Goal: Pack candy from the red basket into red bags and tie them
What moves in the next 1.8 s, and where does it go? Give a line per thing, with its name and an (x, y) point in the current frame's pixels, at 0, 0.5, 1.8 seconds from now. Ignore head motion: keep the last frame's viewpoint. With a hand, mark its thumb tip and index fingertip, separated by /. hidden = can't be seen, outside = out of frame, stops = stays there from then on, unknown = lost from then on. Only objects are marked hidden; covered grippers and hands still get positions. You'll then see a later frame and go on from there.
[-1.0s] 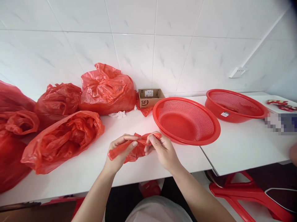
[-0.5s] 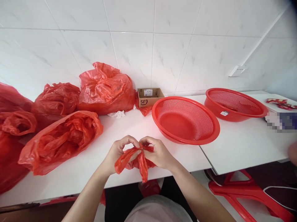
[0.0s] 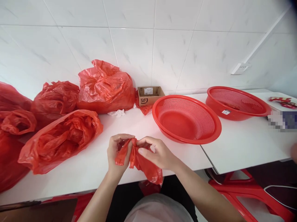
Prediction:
small red plastic bag: (145, 163) (135, 171) (133, 170)
left hand: (133, 143)/(129, 140) (135, 148)/(138, 144) (122, 148)/(125, 145)
right hand: (139, 149)/(136, 149) (141, 149)/(139, 149) (143, 153)/(142, 158)

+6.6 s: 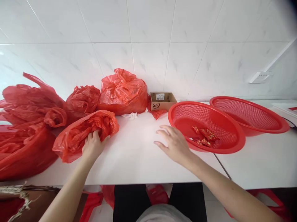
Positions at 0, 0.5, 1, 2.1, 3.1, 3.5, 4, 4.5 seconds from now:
small red plastic bag: hidden (106, 133) (165, 137) (157, 160) (157, 163) (156, 158) (154, 159) (163, 164)
dark red and pink wrapped candy: (192, 139) (192, 139) (192, 139) (192, 139) (192, 139) (191, 133) (158, 161) (161, 160)
left hand: (110, 136)/(103, 133) (104, 141)/(103, 135) (116, 149)/(109, 158) (139, 152)/(137, 148) (132, 150)/(135, 151) (139, 153)/(136, 150) (138, 152)/(140, 149) (157, 155)/(160, 151)
right hand: (156, 141)/(157, 133) (117, 147)/(118, 137) (173, 138)/(172, 132) (164, 195)/(149, 189) (197, 129)/(190, 123) (191, 134)/(185, 132) (164, 162)/(160, 153) (169, 167)/(163, 153)

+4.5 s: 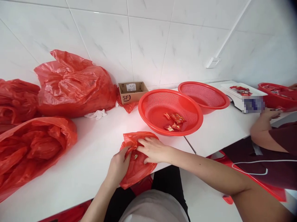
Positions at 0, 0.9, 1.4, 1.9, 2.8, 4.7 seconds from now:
small red plastic bag: (138, 160) (138, 165) (130, 166) (129, 160) (125, 166) (122, 167)
dark red and pink wrapped candy: (135, 157) (133, 155) (128, 164) (127, 158) (122, 160) (118, 165)
bunch of red and gold wrapped candies: (175, 121) (175, 121) (175, 121) (169, 118) (171, 121) (169, 116)
left hand: (131, 153)/(134, 148) (110, 150)/(115, 148) (103, 152)/(110, 144) (100, 152)/(106, 142) (94, 163)/(100, 150) (91, 167)/(95, 154)
right hand: (145, 161)/(138, 149) (167, 130)/(163, 128) (169, 115)/(161, 112) (162, 126)/(161, 127) (128, 152)/(124, 144) (159, 115)/(158, 112)

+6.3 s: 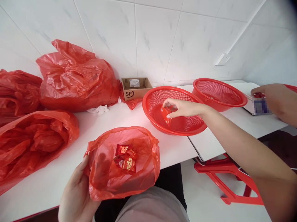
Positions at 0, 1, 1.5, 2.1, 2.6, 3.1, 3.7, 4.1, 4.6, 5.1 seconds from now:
small red plastic bag: (123, 163) (119, 168) (116, 171) (115, 169) (100, 168) (103, 145) (100, 163) (96, 160) (114, 147) (109, 152)
red plastic basket with white label: (175, 111) (179, 115) (184, 115) stops
dark red and pink wrapped candy: (120, 162) (122, 163) (123, 163) (117, 170) hidden hidden hidden hidden hidden hidden
bunch of red and gold wrapped candies: (127, 158) (131, 156) (133, 156) (128, 165) hidden hidden hidden hidden hidden hidden
right hand: (167, 117)/(163, 109) (175, 148)/(167, 140) (146, 164)/(151, 157) (146, 163)/(144, 154) (164, 103)/(166, 91) (175, 68)/(173, 49) (87, 85)/(73, 85) (129, 110)/(132, 109) unknown

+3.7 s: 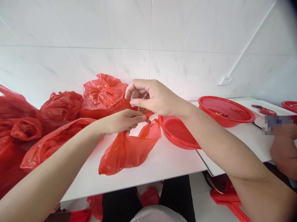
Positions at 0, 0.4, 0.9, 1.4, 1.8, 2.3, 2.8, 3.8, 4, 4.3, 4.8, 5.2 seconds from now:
small red plastic bag: (129, 149) (126, 148) (137, 142) (134, 144) (133, 143) (138, 142) (140, 139) (145, 153) (147, 155) (145, 156) stops
left hand: (147, 117)/(149, 123) (140, 122)/(143, 113) (144, 111)/(149, 119) (141, 111)/(142, 124) (139, 112)/(141, 122) (131, 125)/(139, 123) (130, 148)/(129, 154) (135, 149)/(137, 141) (136, 153)/(139, 144) (142, 153)/(145, 146) (143, 151)/(146, 146) (144, 151)/(146, 146)
right hand: (133, 101)/(128, 101) (148, 117)/(150, 117) unknown

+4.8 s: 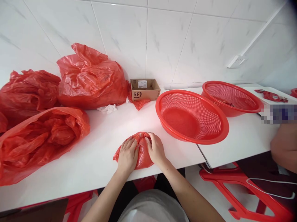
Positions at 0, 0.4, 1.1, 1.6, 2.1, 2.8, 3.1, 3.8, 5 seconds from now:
small red plastic bag: (138, 151) (139, 151) (139, 155) (136, 157) (140, 153) (143, 149) (148, 147) (142, 149) (138, 153)
left hand: (137, 145)/(141, 138) (138, 145)/(141, 139) (123, 142)/(124, 137) (133, 131)/(134, 136) (129, 127)/(135, 136) (139, 133)/(129, 142) (137, 134)/(126, 144) (138, 140)/(128, 143) (128, 138)/(129, 140)
right hand: (148, 138)/(145, 136) (147, 138)/(145, 136) (147, 126)/(149, 130) (137, 117)/(135, 113) (151, 116)/(150, 116) (155, 118)/(156, 117) (163, 121)/(164, 122) (146, 140)/(142, 134) (145, 148)/(145, 147)

